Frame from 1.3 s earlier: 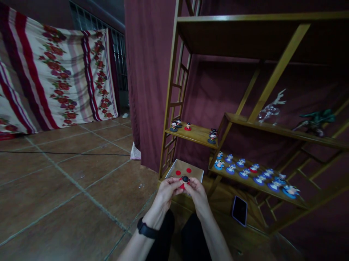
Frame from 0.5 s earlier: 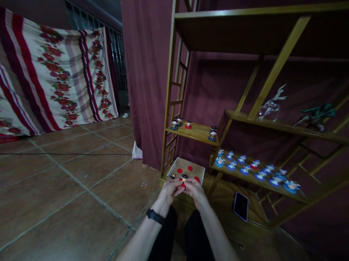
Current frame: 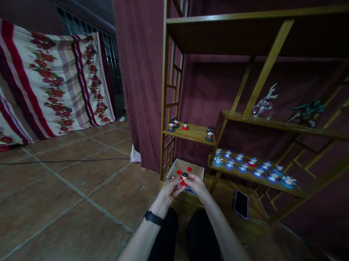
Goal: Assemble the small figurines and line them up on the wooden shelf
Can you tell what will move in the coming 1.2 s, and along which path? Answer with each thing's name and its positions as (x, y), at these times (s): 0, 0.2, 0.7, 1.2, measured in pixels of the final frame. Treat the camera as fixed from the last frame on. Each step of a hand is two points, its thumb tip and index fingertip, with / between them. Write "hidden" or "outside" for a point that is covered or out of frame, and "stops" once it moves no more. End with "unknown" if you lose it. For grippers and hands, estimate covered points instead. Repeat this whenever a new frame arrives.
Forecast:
small black-haired figurine on a red base: (184, 179) (185, 177) (186, 173) (185, 167)
left hand: (182, 181)/(182, 179) (183, 180)/(183, 177) (182, 176)/(182, 173) (181, 170)/(181, 168)
right hand: (184, 180)/(183, 177) (186, 177)/(184, 175) (185, 175)/(184, 167) (184, 170)/(183, 165)

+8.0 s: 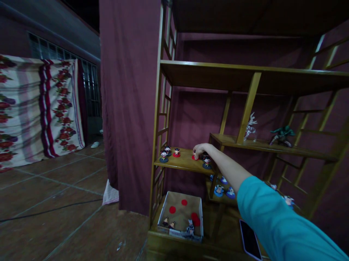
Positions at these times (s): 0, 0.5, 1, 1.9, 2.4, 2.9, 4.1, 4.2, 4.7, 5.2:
round red figurine base: (195, 217) (195, 217) (195, 217) (195, 217) (189, 211) (183, 204) (170, 200) stops
small black-haired child figurine: (172, 225) (172, 225) (172, 225) (172, 225) (172, 225) (172, 225) (172, 225) (174, 224) (179, 214) (180, 203)

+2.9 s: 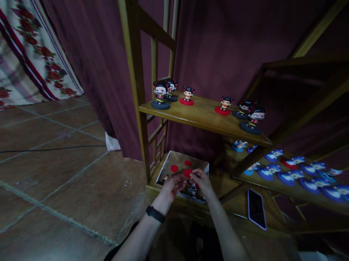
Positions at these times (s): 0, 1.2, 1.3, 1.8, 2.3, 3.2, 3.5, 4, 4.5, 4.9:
round red figurine base: (188, 173) (170, 166) (169, 166) (170, 166) (173, 166) (175, 167) stops
small black-haired child figurine: (172, 184) (172, 184) (173, 183) (180, 175) (182, 167) (182, 166) (182, 167) stops
left hand: (181, 177)/(182, 175) (168, 166)/(167, 166) (167, 167)/(166, 166) (172, 168)/(168, 166) (174, 168)/(170, 165) (176, 169)/(175, 168) (177, 169)/(176, 168) stops
right hand: (191, 175)/(192, 175) (176, 176)/(173, 174) (175, 182)/(171, 179) (177, 178)/(177, 176) (184, 168)/(184, 164) (182, 168)/(183, 163) (182, 168)/(183, 164) (181, 170)/(181, 166) stops

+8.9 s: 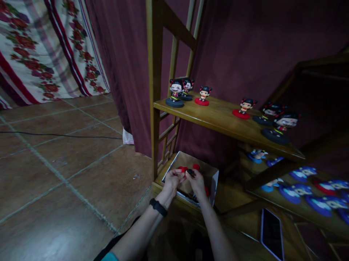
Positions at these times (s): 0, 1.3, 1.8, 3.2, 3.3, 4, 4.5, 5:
round red figurine base: (183, 170) (186, 176) (188, 192) outside outside outside (208, 255) (188, 236)
small black-haired child figurine: (190, 173) (186, 171) (190, 188) outside outside (213, 246) (210, 234) (189, 223)
left hand: (185, 174)/(182, 172) (185, 175)/(185, 173) (189, 192)/(188, 184) outside/(208, 253) outside/(209, 251) outside/(196, 226) (192, 249)/(194, 227) (182, 239)/(184, 216)
right hand: (187, 173)/(187, 172) (188, 174)/(187, 172) (192, 191)/(193, 182) outside/(217, 260) outside outside/(207, 249) outside/(214, 234) outside/(192, 226)

